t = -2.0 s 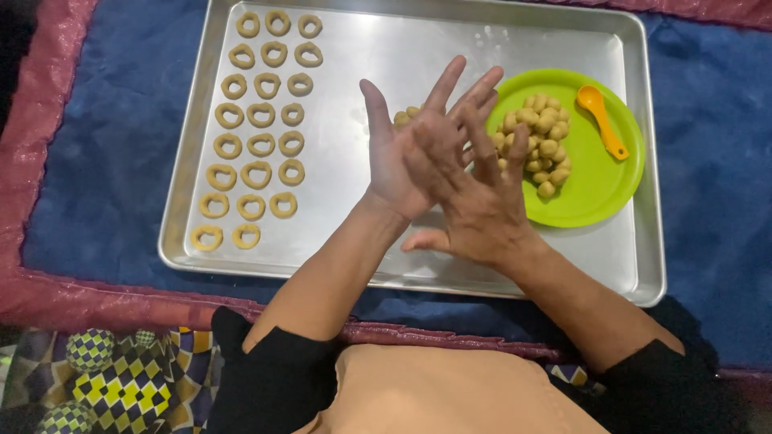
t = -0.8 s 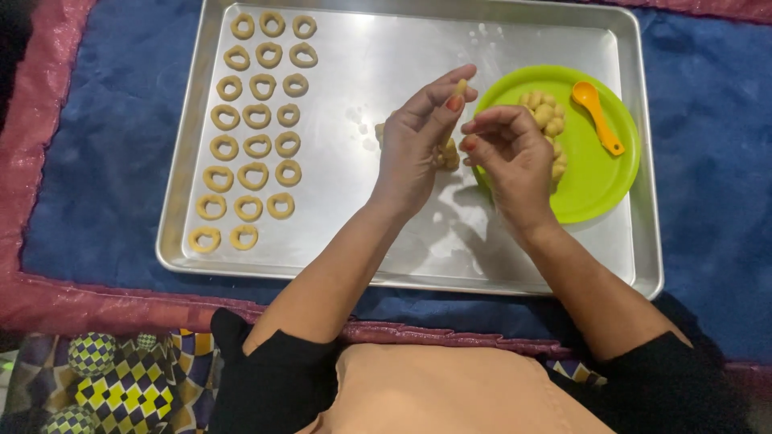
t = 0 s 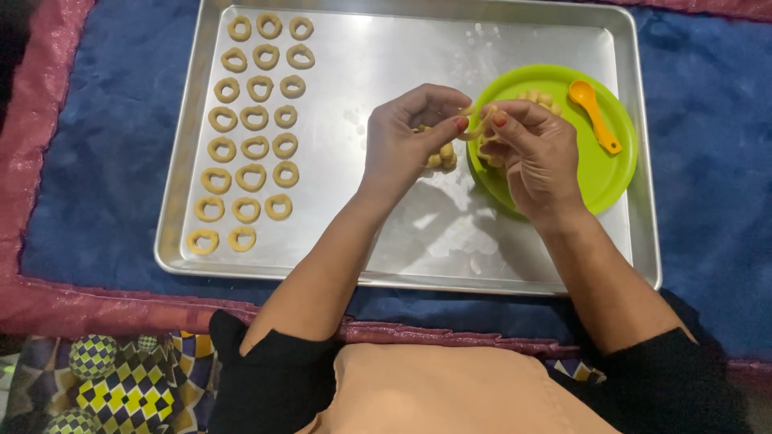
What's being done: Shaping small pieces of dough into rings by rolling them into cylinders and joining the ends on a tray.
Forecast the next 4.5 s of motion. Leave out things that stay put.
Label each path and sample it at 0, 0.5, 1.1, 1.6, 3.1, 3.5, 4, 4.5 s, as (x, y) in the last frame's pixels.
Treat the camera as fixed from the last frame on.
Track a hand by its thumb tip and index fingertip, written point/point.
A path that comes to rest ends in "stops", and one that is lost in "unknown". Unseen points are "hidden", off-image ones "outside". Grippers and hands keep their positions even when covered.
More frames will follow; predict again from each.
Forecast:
small piece of yellow dough: (472, 129) (472, 130) (345, 152) (286, 188) (264, 256) stops
small piece of yellow dough: hidden hidden hidden hidden (425, 117) (416, 127) (404, 139) (402, 133)
left hand: (472, 127)/(466, 101) (463, 132)/(473, 114) (354, 151)/(350, 129) (281, 201)/(278, 194) (355, 71)/(404, 47) (309, 84)/(403, 40) (307, 92)/(417, 44) (308, 88)/(413, 46)
right hand: (493, 117)/(489, 110) (479, 119)/(482, 112) (360, 147)/(365, 145) (297, 192)/(302, 186) (431, 125)/(425, 107) (386, 259)/(381, 148) (391, 229)/(397, 128) (384, 217)/(395, 111)

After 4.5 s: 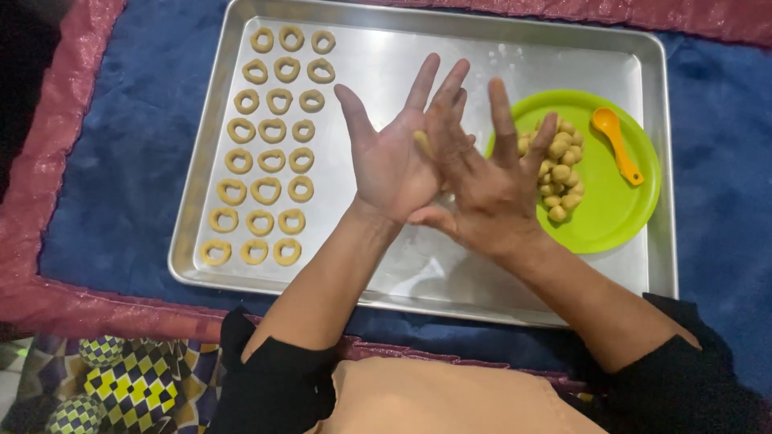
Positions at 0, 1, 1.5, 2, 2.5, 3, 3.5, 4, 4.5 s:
small piece of yellow dough: (422, 141) (430, 144) (435, 146) (403, 160) (409, 151) (429, 144) (431, 162) (463, 155) (452, 122)
left hand: (336, 96)/(436, 58) (343, 93)/(448, 62) (349, 89)/(458, 63) (348, 94)/(444, 64) (348, 93)/(450, 60) (356, 90)/(464, 63) (361, 84)/(472, 66) (481, 125)/(486, 135) (449, 101)/(456, 90)
right hand: (402, 221)/(417, 120) (406, 260)/(399, 159) (433, 208)/(442, 100) (400, 263)/(399, 163) (408, 255)/(404, 157) (432, 230)/(425, 125) (445, 218)/(441, 114) (474, 127)/(487, 123) (450, 161)/(463, 141)

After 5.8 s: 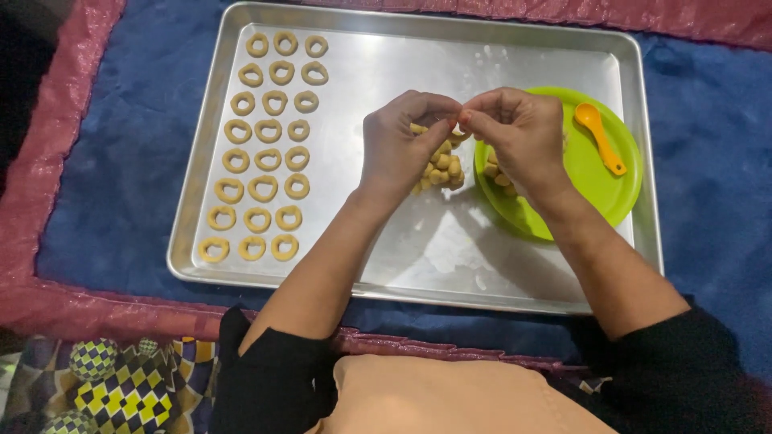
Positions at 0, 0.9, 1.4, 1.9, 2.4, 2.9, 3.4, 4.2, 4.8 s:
small piece of yellow dough: (460, 129) (330, 68) (338, 37) stops
small piece of yellow dough: hidden hidden hidden hidden (430, 101) hidden hidden (396, 137) (407, 131)
left hand: (452, 124)/(459, 109) (304, 47)/(308, 41) (303, 48)/(306, 40) (385, 53)/(379, 28) (389, 71)/(414, 52) (339, 78)/(414, 36) (327, 77)/(417, 35) (333, 74)/(433, 44) (342, 73)/(437, 54)
right hand: (461, 118)/(466, 110) (339, 60)/(339, 63) (357, 53)/(348, 54) (444, 143)/(422, 128) (431, 109)/(435, 98) (402, 197)/(409, 104) (387, 242)/(387, 144) (393, 242)/(387, 143) (393, 250)/(384, 154)

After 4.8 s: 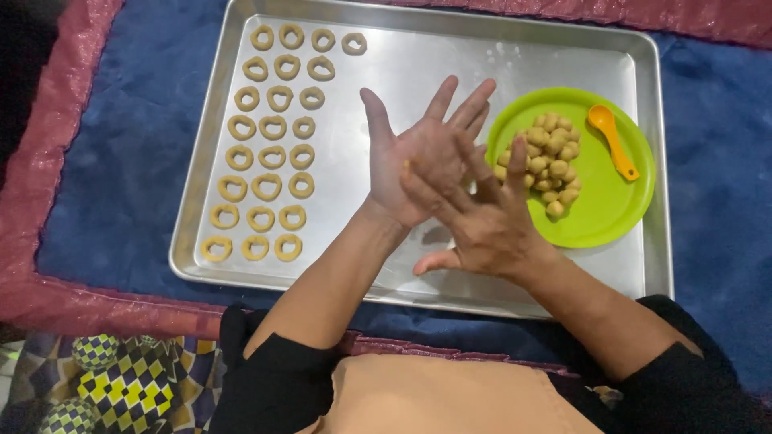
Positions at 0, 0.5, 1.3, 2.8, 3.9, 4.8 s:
small piece of yellow dough: (423, 153) (433, 148) (411, 149) (437, 171) (430, 171) (404, 159)
left hand: (360, 94)/(456, 75) (363, 95)/(468, 74) (357, 96)/(462, 66) (363, 96)/(477, 62) (367, 95)/(481, 61) (366, 93)/(473, 62)
right hand: (407, 271)/(400, 175) (420, 234)/(425, 131) (411, 250)/(406, 154) (441, 234)/(444, 122) (422, 251)/(431, 133) (399, 268)/(394, 170)

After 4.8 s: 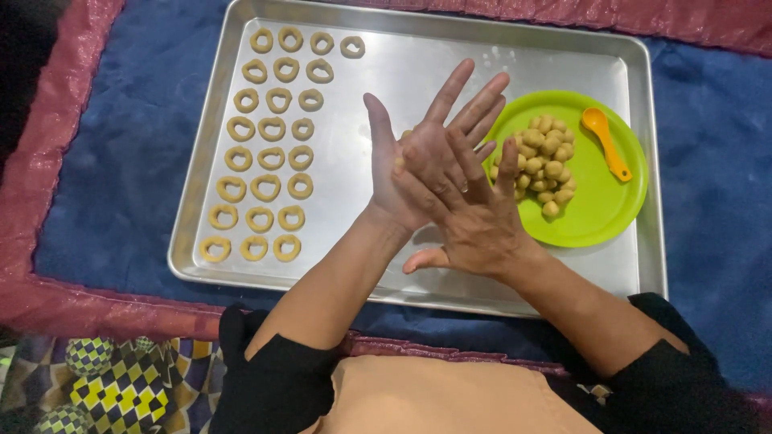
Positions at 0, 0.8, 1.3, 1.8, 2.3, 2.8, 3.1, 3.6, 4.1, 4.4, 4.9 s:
small piece of yellow dough: (401, 160) (468, 160) (448, 124) (465, 131) (473, 138) (455, 122) (366, 79) (343, 88) (343, 70) stops
left hand: (363, 95)/(469, 65) (474, 123)/(499, 139) (445, 101)/(457, 109) (446, 111)/(442, 101) (472, 136)/(473, 124) (447, 134)/(454, 108) (345, 88)/(338, 66) (312, 89)/(317, 76) (294, 64)/(308, 48) (325, 46)/(321, 17) (427, 96)/(426, 64)
right hand: (395, 269)/(391, 171) (483, 136)/(481, 126) (449, 164)/(460, 140) (504, 128)/(501, 115) (491, 121)/(490, 115) (466, 115)/(466, 108) (368, 80)/(365, 78) (344, 83)/(343, 82) (382, 76)/(368, 69) (423, 144)/(412, 137) (440, 135)/(438, 122)

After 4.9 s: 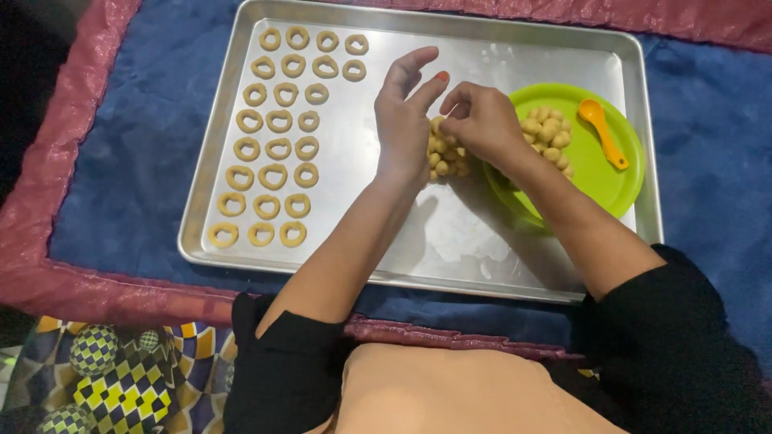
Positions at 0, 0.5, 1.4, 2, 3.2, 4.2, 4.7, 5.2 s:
small piece of yellow dough: (439, 124) (446, 123) hidden hidden hidden (418, 135) (432, 132) (440, 129)
left hand: (439, 87)/(438, 57) (378, 67)/(447, 43) (377, 80)/(469, 50) (369, 77)/(457, 51) (372, 72)/(466, 54) (374, 70)/(470, 54) (375, 72)/(473, 53) (375, 72)/(478, 50)
right hand: (449, 127)/(448, 115) (449, 137)/(451, 93) (434, 218)/(443, 117) (415, 238)/(424, 144) (414, 211)/(428, 117) (418, 231)/(412, 138) (425, 230)/(428, 126) (421, 209)/(436, 111)

